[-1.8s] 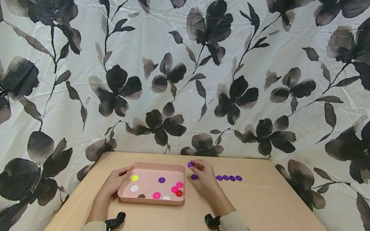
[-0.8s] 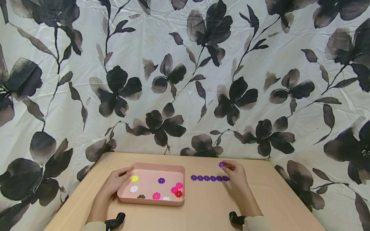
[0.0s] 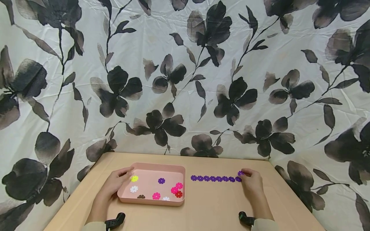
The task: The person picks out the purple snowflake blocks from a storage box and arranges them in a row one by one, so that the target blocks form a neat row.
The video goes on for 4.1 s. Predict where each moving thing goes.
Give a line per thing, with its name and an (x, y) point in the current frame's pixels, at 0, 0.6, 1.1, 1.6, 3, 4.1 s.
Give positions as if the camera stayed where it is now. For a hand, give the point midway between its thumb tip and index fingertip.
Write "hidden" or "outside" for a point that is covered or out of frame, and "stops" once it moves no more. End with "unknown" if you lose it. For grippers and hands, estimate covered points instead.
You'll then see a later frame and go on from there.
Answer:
purple snowflake block: (241, 173) (245, 177) (243, 179) hidden (243, 181) (243, 181)
right hand: (241, 174) (246, 178) (245, 177) (233, 166) (186, 165) (159, 177)

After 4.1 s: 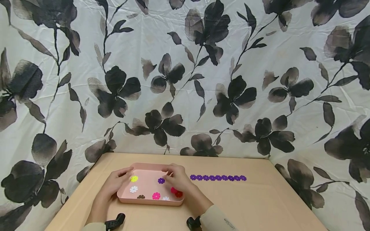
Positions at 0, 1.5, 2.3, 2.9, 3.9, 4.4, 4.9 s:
purple snowflake block: (161, 181) (162, 181) (162, 182) (176, 169) (216, 158) (228, 158) (238, 160)
right hand: (160, 175) (159, 184) (158, 183) (173, 171) (215, 159) (228, 159) (239, 161)

